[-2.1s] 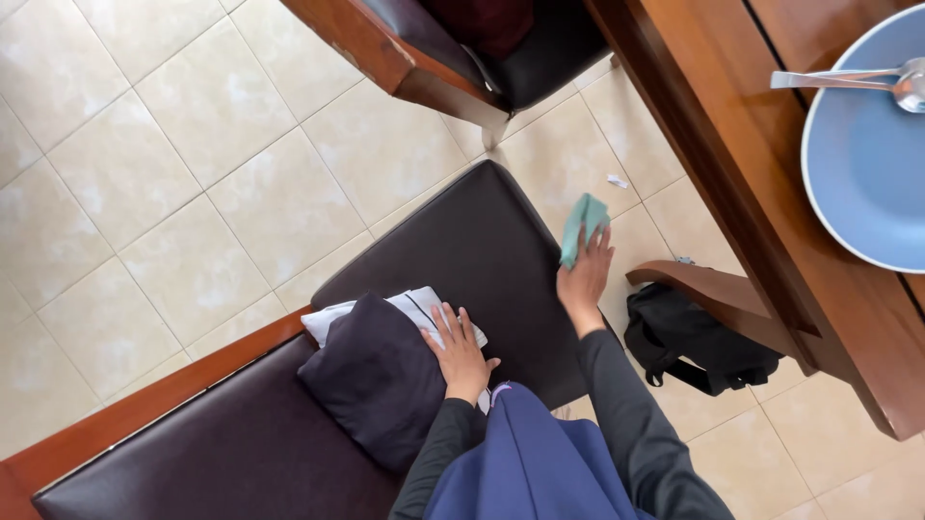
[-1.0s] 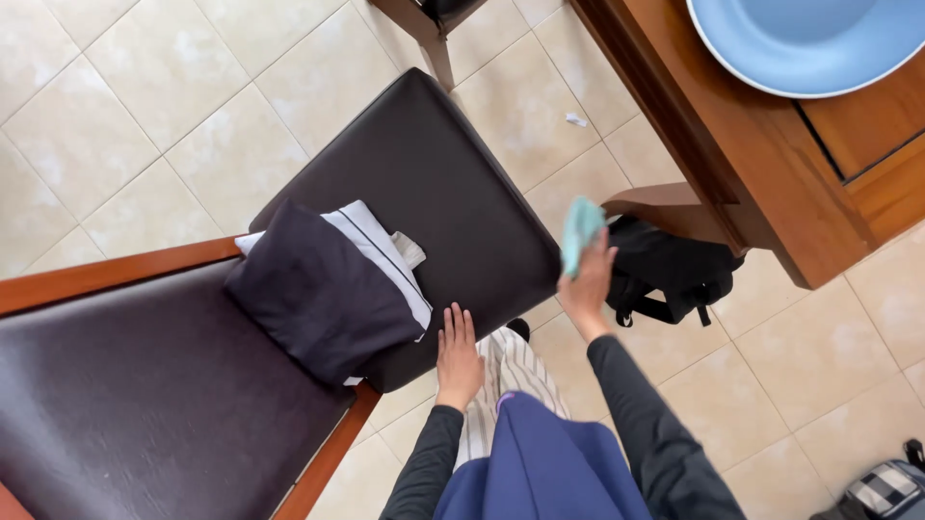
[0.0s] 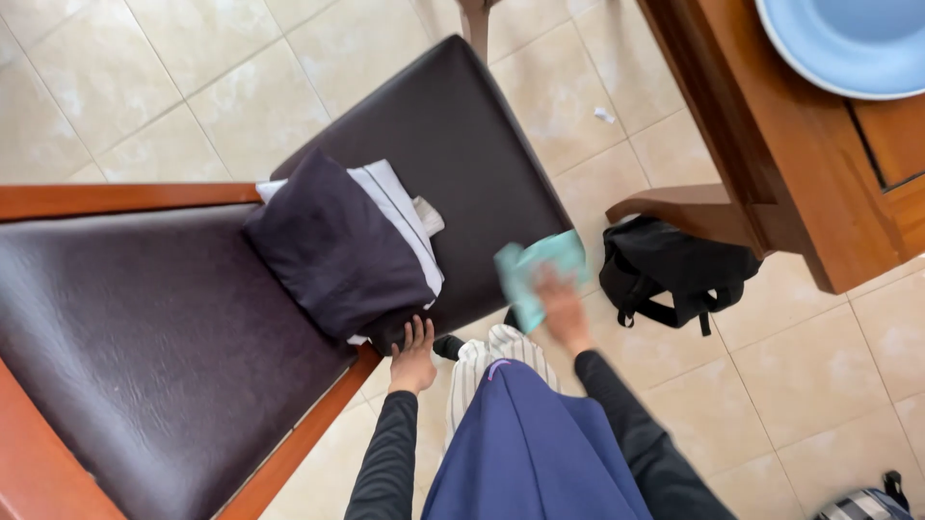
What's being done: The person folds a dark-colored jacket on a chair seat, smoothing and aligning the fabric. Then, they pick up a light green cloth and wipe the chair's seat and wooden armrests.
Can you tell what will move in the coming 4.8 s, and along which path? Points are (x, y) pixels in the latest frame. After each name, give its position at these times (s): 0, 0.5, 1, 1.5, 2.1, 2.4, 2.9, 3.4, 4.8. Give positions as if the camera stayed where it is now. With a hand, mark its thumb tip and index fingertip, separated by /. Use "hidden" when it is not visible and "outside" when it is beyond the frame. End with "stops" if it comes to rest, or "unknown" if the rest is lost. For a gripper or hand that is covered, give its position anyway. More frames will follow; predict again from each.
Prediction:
light green cloth: (538, 272) (466, 304) (489, 278) (551, 192) (519, 127) (475, 149) (472, 122) (611, 324) outside
left hand: (424, 363)/(428, 320) (425, 362)/(428, 321) (431, 359)/(430, 319) (484, 329)/(474, 303) (474, 312)/(462, 272) (487, 302)/(471, 265) (496, 289)/(486, 263) (479, 348)/(456, 313) outside
right hand: (544, 303)/(532, 280) (478, 328)/(455, 318) (505, 311)/(476, 285) (536, 225)/(556, 191) (507, 162)/(520, 139) (489, 184)/(454, 150) (485, 163)/(454, 122) (604, 307)/(611, 306) outside

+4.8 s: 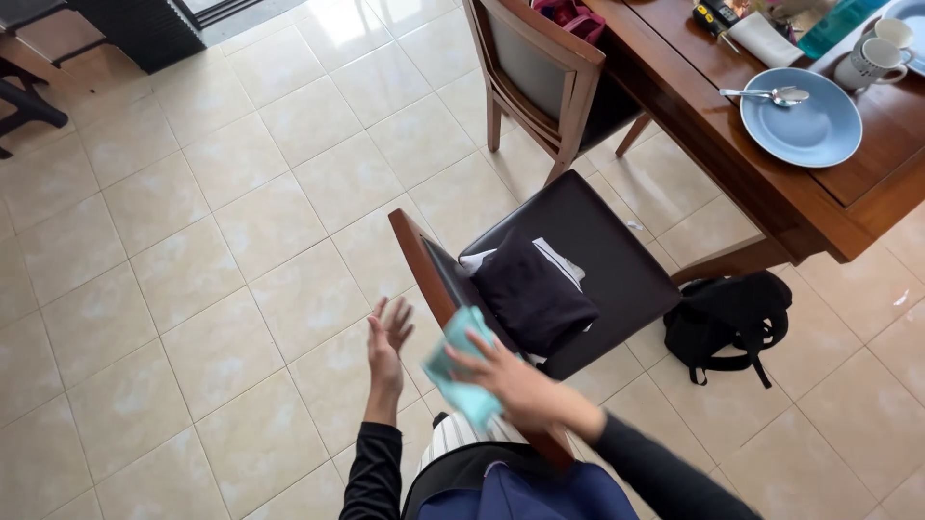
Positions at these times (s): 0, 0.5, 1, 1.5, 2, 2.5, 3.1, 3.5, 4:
light green cloth: (462, 364) (448, 314) (462, 344) (450, 338) (496, 405) (451, 348) (409, 264) (519, 423) (416, 265)
left hand: (368, 317)/(384, 295) (385, 238)/(384, 211) (410, 232)/(422, 219) (392, 215)/(408, 209) (394, 230)/(405, 220) (383, 222)/(405, 223) (362, 220)/(389, 196) (370, 213)/(393, 195) (364, 211)/(380, 180)
right hand: (506, 403)/(449, 375) (451, 342)/(423, 300) (443, 369)/(470, 317) (445, 337)/(456, 314) (470, 385)/(503, 370) (426, 347)/(439, 326) (373, 258)/(387, 213) (491, 410)/(525, 393) (385, 253)/(412, 218)

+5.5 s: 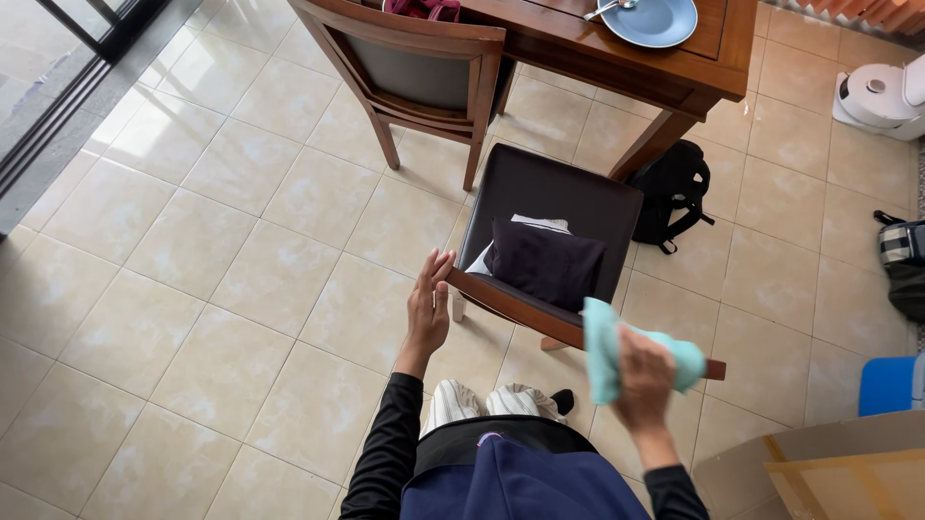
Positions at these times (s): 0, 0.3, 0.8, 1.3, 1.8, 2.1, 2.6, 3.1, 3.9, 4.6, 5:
light green cloth: (636, 352) (644, 346) (501, 304) (712, 359) (596, 339) (706, 345) (543, 309) (708, 361) (726, 345) (677, 337) (636, 334)
left hand: (442, 279)/(435, 246) (444, 279)/(438, 249) (438, 278)/(433, 248) (453, 281)/(447, 252) (463, 285)/(455, 252) (483, 299)/(463, 260) (487, 301)/(455, 262) (484, 298)/(458, 260) (537, 308)/(506, 273) (613, 313)/(595, 293) (616, 314)/(585, 294)
right hand: (610, 362)/(623, 325) (605, 337)/(625, 311) (488, 316)/(472, 278) (671, 342)/(701, 326) (568, 355)/(568, 314) (700, 334)/(701, 342) (508, 319)/(513, 286) (649, 335)/(657, 348) (721, 352)/(728, 334) (685, 341)/(661, 336) (628, 330)/(615, 347)

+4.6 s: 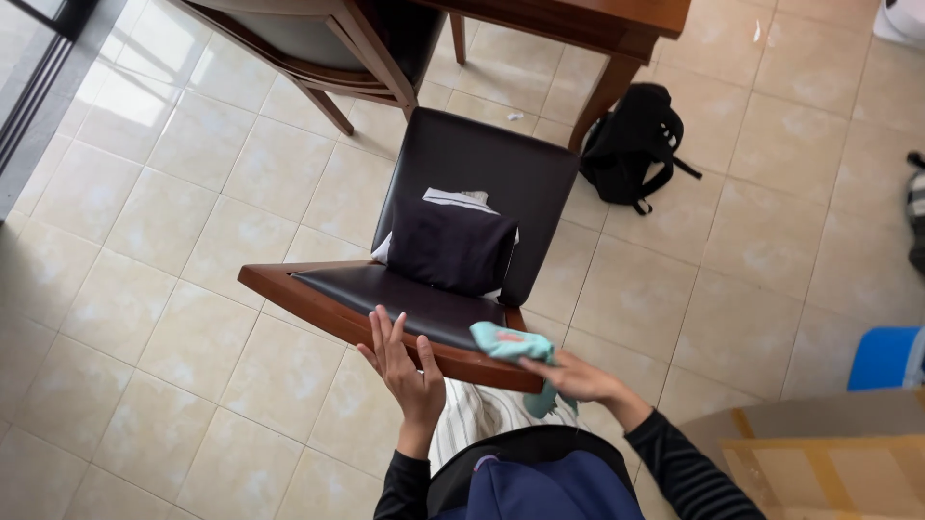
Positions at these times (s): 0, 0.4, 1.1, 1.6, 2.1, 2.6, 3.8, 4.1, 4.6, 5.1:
light green cloth: (520, 354) (515, 336) (431, 328) (443, 301) (523, 349) (369, 265) (302, 255) (359, 270) (384, 298) (444, 328)
left hand: (423, 338)/(408, 315) (419, 342)/(393, 318) (334, 312)/(312, 286) (280, 264)/(281, 244) (266, 253)/(267, 237) (254, 261)/(246, 244) (273, 274)/(251, 250) (270, 282)/(240, 257) (286, 262)/(285, 245) (371, 336)/(353, 297)
right hand: (522, 361)/(510, 351) (498, 335)/(498, 348) (423, 342)/(415, 328) (442, 296)/(446, 300) (495, 327)/(509, 334) (353, 266)/(362, 285) (297, 263)/(287, 261) (348, 279)/(356, 281) (366, 317)/(380, 305) (397, 373)/(429, 319)

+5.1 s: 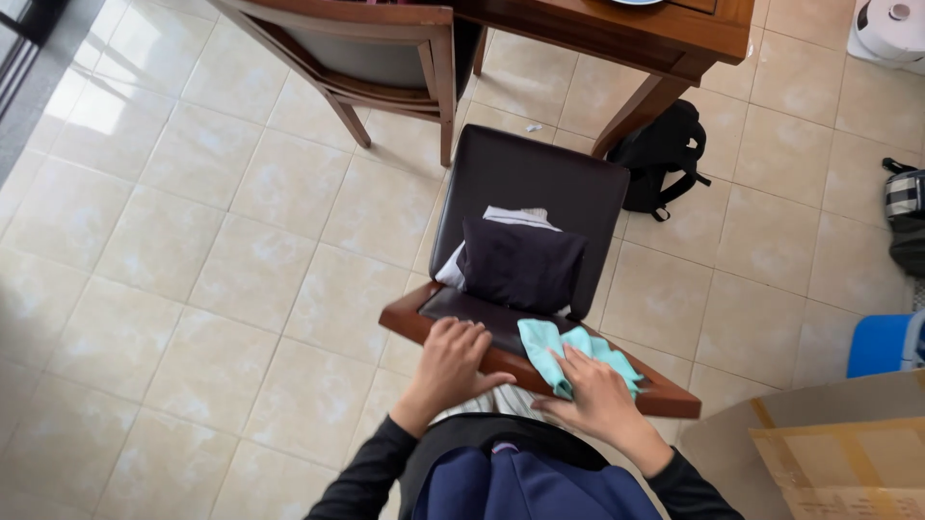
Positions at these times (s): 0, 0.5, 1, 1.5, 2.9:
light green cloth: (572, 357) (578, 364) (585, 366) (581, 334) (620, 251)
wooden chair with dark leather padding: (528, 282) (528, 282) (528, 282) (528, 282) (557, 192)
left hand: (511, 373)/(483, 333) (484, 370)/(499, 338) (483, 369)/(506, 347) (478, 342)/(493, 319) (517, 261)/(529, 239)
right hand: (531, 406)/(551, 348) (549, 402)/(559, 350) (585, 403)/(571, 357) (575, 365)/(568, 338) (612, 272)/(609, 260)

